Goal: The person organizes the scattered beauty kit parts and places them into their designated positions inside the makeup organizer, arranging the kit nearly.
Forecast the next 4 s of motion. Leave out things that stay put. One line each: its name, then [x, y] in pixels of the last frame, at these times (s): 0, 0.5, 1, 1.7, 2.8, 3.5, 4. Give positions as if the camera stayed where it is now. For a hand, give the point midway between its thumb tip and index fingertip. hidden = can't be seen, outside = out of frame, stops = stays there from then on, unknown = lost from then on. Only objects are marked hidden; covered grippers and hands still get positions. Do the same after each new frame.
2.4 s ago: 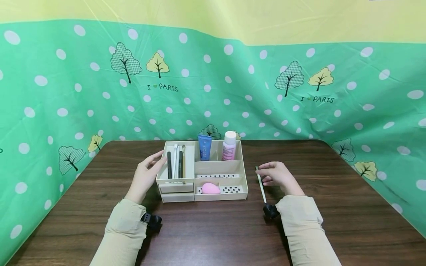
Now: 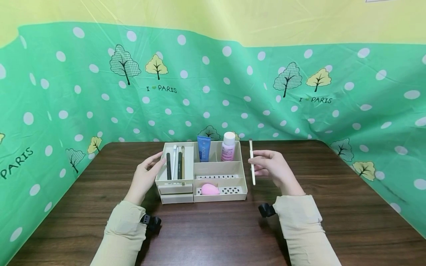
slim white cosmetic pencil with green tip: [252, 163] [238, 164] [230, 168] [209, 172] [190, 160] [187, 162] hidden
right hand: [258, 157] [243, 159] [233, 163] [212, 166] [193, 154] [192, 154] unknown

